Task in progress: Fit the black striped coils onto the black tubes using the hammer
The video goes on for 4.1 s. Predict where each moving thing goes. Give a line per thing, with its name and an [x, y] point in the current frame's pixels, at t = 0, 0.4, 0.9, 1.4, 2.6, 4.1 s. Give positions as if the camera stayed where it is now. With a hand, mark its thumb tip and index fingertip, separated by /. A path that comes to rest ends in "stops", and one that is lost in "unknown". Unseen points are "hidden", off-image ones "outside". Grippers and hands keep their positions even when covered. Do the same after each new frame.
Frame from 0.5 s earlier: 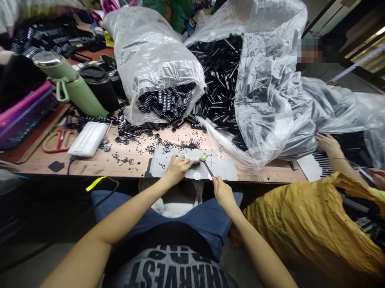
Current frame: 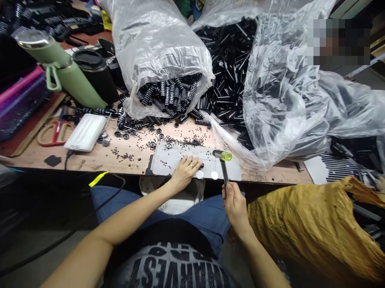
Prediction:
small hammer with yellow-green head: [226, 176] [198, 176] [230, 162] [233, 171] [233, 171] [228, 167]
black tube with striped coil: [196, 166] [186, 166] [198, 182] hidden hidden hidden
black striped coil: hidden hidden hidden hidden [187, 146] [192, 160]
black tube: hidden hidden hidden hidden [198, 146] [196, 160]
left hand: [195, 171]/[202, 162] [202, 182]/[202, 163] [198, 186]/[204, 180] [172, 107]/[165, 105] [190, 149]/[191, 146] [191, 164]/[197, 159]
right hand: [228, 185]/[223, 188] [201, 183]/[200, 187] [231, 167]/[233, 171] [216, 159]/[216, 156] [196, 150]/[199, 144] [222, 167]/[228, 163]

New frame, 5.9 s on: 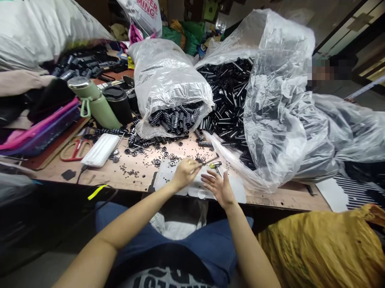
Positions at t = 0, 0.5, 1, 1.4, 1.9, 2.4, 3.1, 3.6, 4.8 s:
small hammer with yellow-green head: [221, 177] [221, 177] [221, 177] [221, 177] [221, 177] [221, 177] [211, 196] [192, 194] [220, 189]
black tube: [208, 161] [211, 178] [209, 186] [199, 182] [187, 179] [187, 178] [192, 179] [181, 179] hidden
black striped coil: [205, 144] [205, 144] [206, 145] [183, 169] [182, 180] [185, 179] [189, 179] [179, 179] hidden
left hand: [199, 166]/[201, 164] [202, 159]/[203, 149] [207, 148]/[209, 143] [189, 156]/[194, 154] [190, 163]/[193, 166] [191, 170]/[193, 168] [186, 182]/[195, 177] [194, 185]/[197, 175] [179, 130]/[179, 126]
right hand: [225, 172]/[206, 174] [205, 183]/[207, 173] [201, 190]/[215, 173] [191, 194]/[206, 165] [181, 194]/[189, 161] [179, 192]/[189, 163] [214, 196]/[213, 202] [197, 197]/[197, 203] unknown

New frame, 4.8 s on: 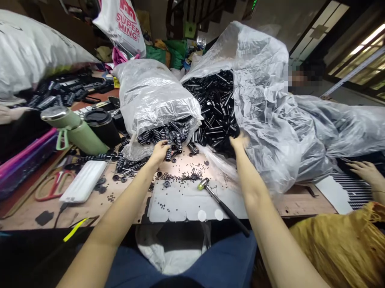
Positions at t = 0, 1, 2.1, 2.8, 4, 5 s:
small hammer with yellow-green head: [223, 206] [223, 206] [223, 206] [223, 206] [214, 215] [228, 208]
black striped coil: [168, 152] [177, 179] [173, 195] [182, 215] hidden hidden
black tube: hidden [192, 180] [198, 209] [185, 212] [183, 203] hidden
black tube: hidden hidden [181, 179] [181, 179] [181, 179] [191, 183]
left hand: [170, 146]/[170, 141] [186, 182]/[182, 181] [181, 191]/[184, 185] [189, 192]/[192, 191] [195, 213]/[195, 197] [191, 186]/[190, 190]

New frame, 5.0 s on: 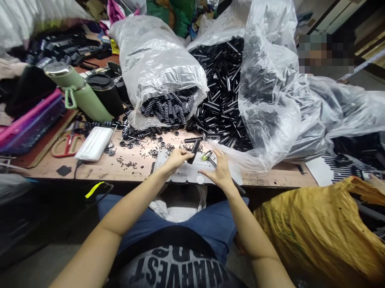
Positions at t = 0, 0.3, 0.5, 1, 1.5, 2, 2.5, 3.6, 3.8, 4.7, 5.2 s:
black tube: [194, 151] [197, 163] [195, 172] [200, 169] [202, 172] [205, 172] [193, 169] [187, 168] [187, 167] [187, 168] [191, 165]
black striped coil: hidden hidden hidden [173, 125] [183, 154] [174, 157] [183, 164] [184, 169] [184, 168] [184, 171] [189, 165]
left hand: [193, 154]/[192, 158] [190, 144]/[188, 142] [170, 116]/[165, 108] [174, 117]/[174, 108] [190, 153]/[192, 147] [182, 155]/[180, 152] [186, 150]/[191, 150] [192, 152]/[192, 161] [191, 154]/[192, 161] [190, 153]/[192, 161] [192, 170]/[197, 161]
right hand: [201, 168]/[212, 151] [191, 174]/[200, 148] [189, 186]/[199, 159] [195, 182]/[203, 157] [197, 184]/[207, 159] [199, 183]/[210, 160] [189, 185]/[197, 152] [181, 184]/[189, 152] [181, 182]/[189, 152] [180, 184]/[190, 152] [187, 173]/[192, 156]

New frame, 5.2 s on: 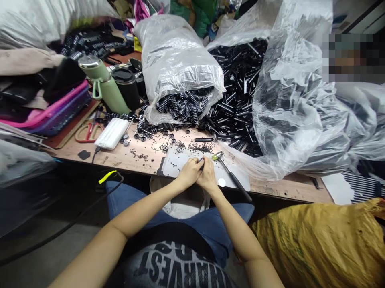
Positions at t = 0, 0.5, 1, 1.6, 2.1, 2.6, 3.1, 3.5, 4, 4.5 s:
small hammer with yellow-green head: [233, 177] [232, 174] [219, 172] [226, 169] [235, 174] stops
black tube: [200, 163] [197, 163] [189, 164] [200, 183] hidden hidden hidden hidden hidden hidden
black striped coil: [198, 163] [193, 163] [185, 164] hidden hidden hidden hidden hidden hidden hidden
black tube: [204, 140] [204, 140] [204, 140] [204, 140] [216, 150] [211, 162] [203, 169] [202, 164] [198, 165] [195, 165]
black striped coil: hidden hidden hidden hidden hidden hidden [196, 122] [191, 159] [193, 164] [192, 166]
left hand: [201, 168]/[206, 160] [192, 164]/[199, 162] [204, 181]/[200, 162] [199, 174]/[201, 172] [206, 150]/[208, 151] [193, 130]/[202, 124] [201, 124]/[202, 121] [198, 142]/[202, 143] [200, 148]/[200, 152] [199, 149]/[200, 155]
right hand: [195, 170]/[202, 154] [231, 172]/[233, 176] [219, 178]/[215, 183] [226, 171]/[228, 177] [235, 159]/[219, 160] [205, 168]/[214, 152] [195, 178]/[208, 158] [194, 179]/[208, 148] [190, 181]/[203, 148] [190, 178]/[198, 150]

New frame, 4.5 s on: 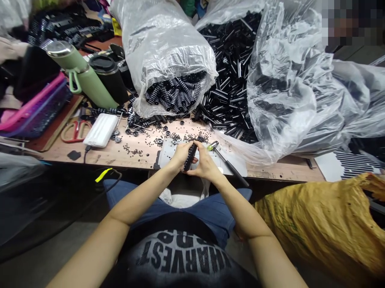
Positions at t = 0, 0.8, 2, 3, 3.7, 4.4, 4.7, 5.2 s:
small hammer with yellow-green head: [230, 166] [226, 160] [223, 154] [229, 160] stops
black tube: hidden hidden hidden [195, 140] [203, 157] [193, 155] [201, 158] [205, 153]
left hand: [194, 139]/[196, 146] [187, 156]/[195, 152] [197, 163]/[199, 160] [189, 142]/[189, 146] [187, 145]/[191, 143] [198, 150]/[194, 155] [167, 106]/[166, 104] [167, 105]/[162, 98]
right hand: [187, 170]/[193, 141] [224, 163]/[222, 166] [221, 152]/[224, 154] [199, 140]/[194, 139] [198, 154]/[196, 154] [187, 163]/[196, 137] [194, 164]/[208, 145] [198, 161]/[209, 142]

